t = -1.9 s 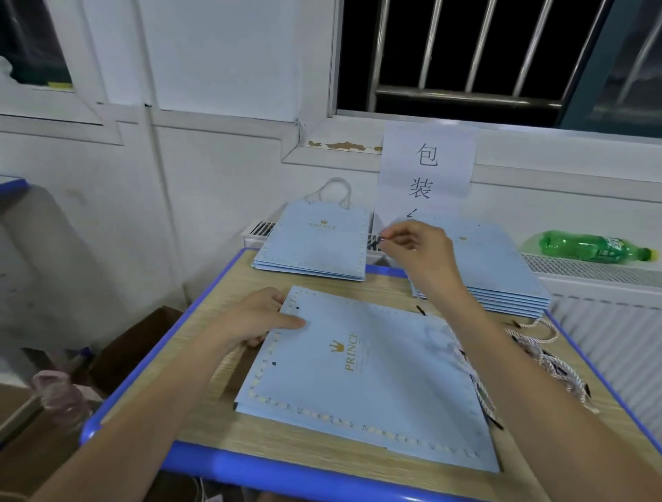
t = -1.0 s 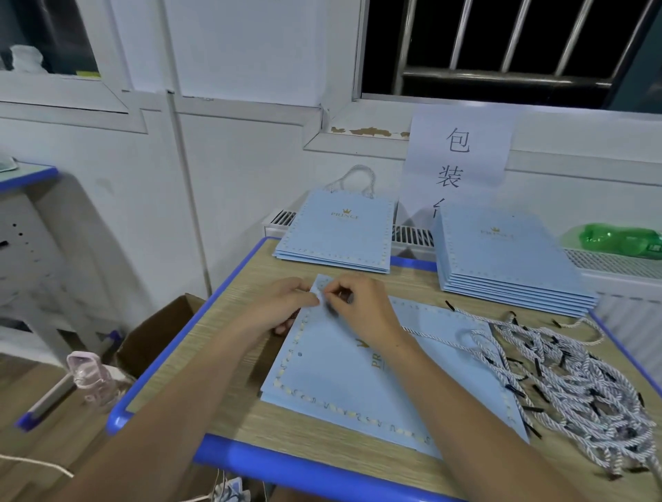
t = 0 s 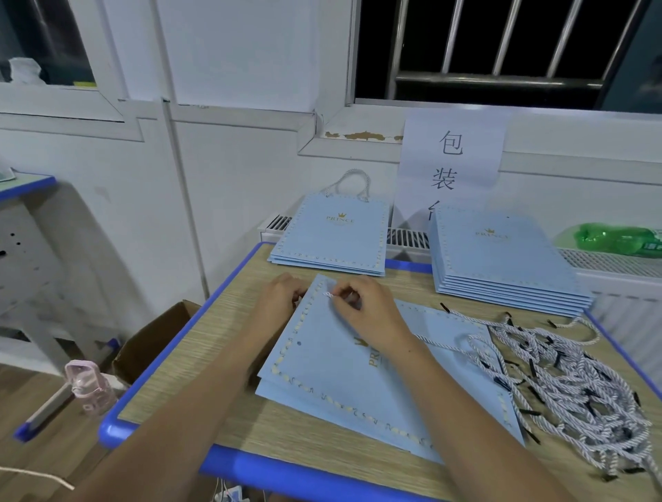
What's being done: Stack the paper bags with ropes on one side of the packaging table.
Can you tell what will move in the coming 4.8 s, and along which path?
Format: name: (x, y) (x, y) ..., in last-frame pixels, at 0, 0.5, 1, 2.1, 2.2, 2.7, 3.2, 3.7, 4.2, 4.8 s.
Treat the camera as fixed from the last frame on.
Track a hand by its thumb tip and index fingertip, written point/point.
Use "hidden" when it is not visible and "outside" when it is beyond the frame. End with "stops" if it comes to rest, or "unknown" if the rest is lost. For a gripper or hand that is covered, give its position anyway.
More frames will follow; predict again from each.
light blue paper bag: (383, 364) (384, 364) (381, 350) (377, 336) (377, 337) (378, 340) (381, 340) (385, 335) (376, 335) (379, 340)
white rope with black tips: (428, 343) (429, 343) (420, 270) (405, 271) (394, 272) (334, 296) (332, 291) (336, 286) stops
left hand: (298, 295)/(305, 301) (315, 298)/(312, 315) (299, 294)/(285, 302) (304, 292)/(301, 276) (298, 289)/(298, 278) (290, 326)/(296, 324) (288, 321)/(299, 322) (308, 326)/(313, 306) (296, 303)/(299, 301) (299, 294)/(283, 284)
right hand: (332, 297)/(329, 299) (337, 285)/(333, 293) (439, 264)/(436, 278) (404, 268)/(392, 276) (369, 281)/(362, 288) (309, 320)/(307, 320) (305, 312)/(304, 318) (304, 314)/(306, 312) (305, 305)/(313, 310) (305, 308)/(318, 313)

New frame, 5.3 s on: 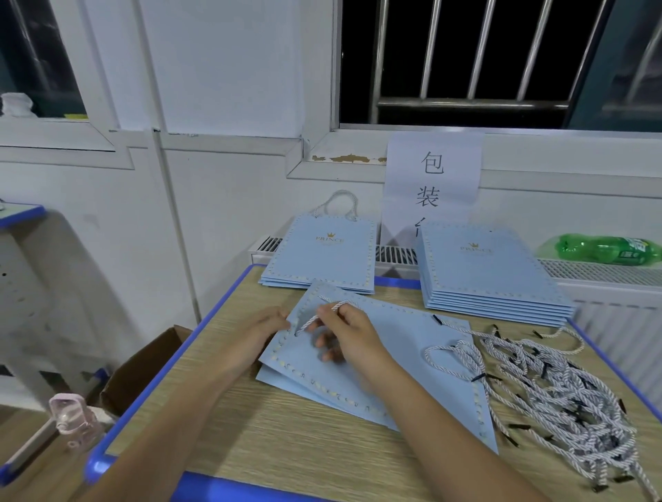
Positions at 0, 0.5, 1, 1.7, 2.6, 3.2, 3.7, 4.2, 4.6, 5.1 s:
light blue paper bag: (374, 354) (375, 356) (375, 354) (372, 359) (368, 356) (365, 338) (386, 245) (350, 384) (367, 400) (383, 408)
white rope with black tips: (335, 305) (316, 316) (249, 303) (281, 311) (229, 327) (248, 270) (270, 203) (301, 267) (316, 299) (311, 306)
white rope with black tips: hidden hidden hidden hidden hidden hidden hidden hidden (484, 366) (453, 345)
left hand: (296, 322)/(302, 326) (308, 358)/(297, 344) (258, 292)/(256, 297) (291, 314)/(288, 285) (316, 334)/(311, 302) (304, 281)/(308, 308) (282, 232)/(290, 209) (284, 292)/(289, 295) (305, 334)/(286, 336) (308, 342)/(308, 336)
right hand: (315, 307)/(312, 322) (301, 317)/(299, 336) (325, 328)/(334, 344) (302, 351)/(304, 322) (308, 361)/(321, 322) (370, 357)/(395, 376) (442, 167)/(473, 213) (424, 357)/(423, 358) (463, 329)/(444, 329) (455, 334)/(444, 326)

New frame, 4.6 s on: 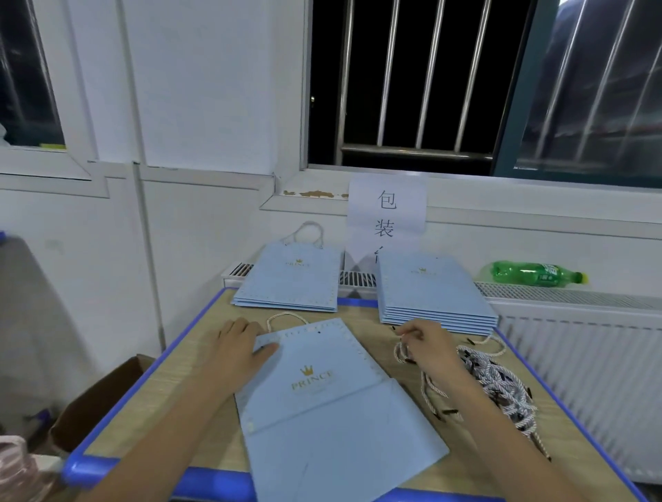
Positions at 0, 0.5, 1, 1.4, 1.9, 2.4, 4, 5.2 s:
light blue paper bag: (329, 404) (343, 409) (352, 411) (351, 409) (352, 421) (346, 426) stops
white rope with black tips: (284, 314) (280, 319) (280, 324) (273, 327) hidden hidden hidden hidden
white rope with black tips: (426, 367) (402, 351) (413, 296) (404, 186) (333, 328) (326, 331) (294, 349) (320, 344)
left hand: (274, 345)/(256, 350) (277, 353)/(276, 348) (286, 359)/(275, 356) (280, 364)/(272, 360) (304, 346)/(290, 347) (290, 348)/(283, 356) (290, 346)/(291, 357) (285, 345)/(280, 348)
right hand: (409, 337)/(394, 337) (404, 343)/(395, 336) (411, 222)/(410, 212) (445, 175)/(433, 140) (338, 328)/(324, 315) (308, 337)/(307, 338) (293, 351)/(288, 345) (304, 348)/(306, 347)

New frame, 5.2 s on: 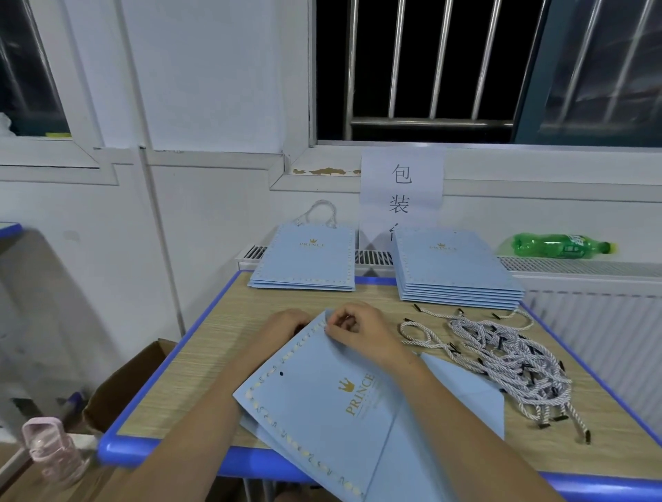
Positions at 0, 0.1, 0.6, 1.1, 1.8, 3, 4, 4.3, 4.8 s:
light blue paper bag: (374, 404) (376, 403) (371, 401) (372, 387) (359, 364) (362, 365) (358, 364) (359, 361) (372, 363)
white rope with black tips: (341, 323) (343, 324) (326, 323) (355, 303) (352, 312) (323, 318) (333, 326) (337, 324) (294, 324)
left hand: (305, 325)/(301, 328) (304, 331)/(302, 337) (321, 327)/(312, 340) (303, 322)/(305, 332) (276, 305)/(276, 324) (270, 348)/(277, 356) (277, 336)/(276, 331) (275, 336)/(285, 323) (293, 373)/(296, 361)
right hand: (325, 327)/(327, 327) (330, 327)/(328, 329) (326, 318)/(324, 327) (382, 294)/(371, 290) (336, 331)/(335, 324) (284, 345)/(275, 350) (282, 352)/(273, 348) (288, 341)/(275, 340) (292, 326)/(286, 322)

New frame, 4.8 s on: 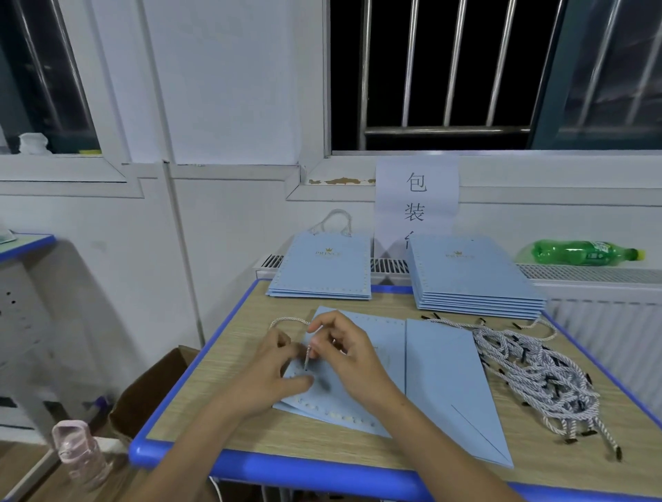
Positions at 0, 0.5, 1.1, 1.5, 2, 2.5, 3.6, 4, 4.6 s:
light blue paper bag: (391, 373) (388, 372) (387, 372) (386, 371) (386, 370) (388, 309) (352, 297) (341, 294) (330, 238)
white rope with black tips: (279, 321) (272, 327) (256, 338) (246, 347) (246, 347) (297, 334) hidden hidden hidden
white rope with black tips: (314, 333) (258, 328) (253, 347) (248, 351) (248, 351) (300, 338) hidden hidden hidden
left hand: (312, 382)/(315, 370) (256, 321)/(259, 333) (259, 335)/(267, 306) (327, 341)/(321, 318) (328, 331)/(322, 318) (308, 365)/(303, 319) unknown
right hand: (312, 335)/(306, 332) (322, 336)/(315, 334) (314, 350)/(313, 333) (311, 355)/(318, 324) (291, 399)/(307, 349) (316, 271)/(329, 281) unknown

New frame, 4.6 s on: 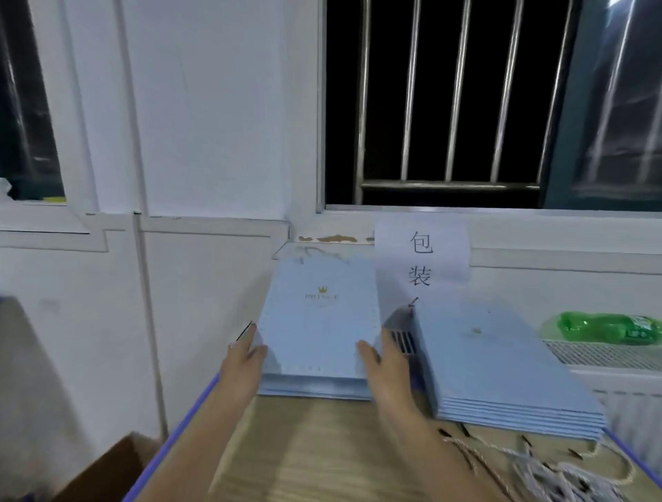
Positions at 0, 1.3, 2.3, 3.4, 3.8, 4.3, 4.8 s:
light blue paper bag: (321, 314) (311, 337) stops
light blue paper bag: (494, 354) (494, 354) (494, 354) (376, 488) outside outside outside
white rope with black tips: (481, 455) (481, 455) (481, 455) (481, 455) (481, 455) (439, 449) (401, 402)
left hand: (260, 349)/(271, 325) (282, 388)/(264, 350) (406, 381)/(377, 335) (276, 423)/(274, 408) outside outside (299, 483)/(293, 465)
right hand: (358, 345)/(365, 336) (327, 387)/(360, 347) (425, 345)/(427, 329) (476, 449)/(464, 433) (489, 437)/(479, 439) (446, 431)/(450, 440) (382, 375)/(377, 397)

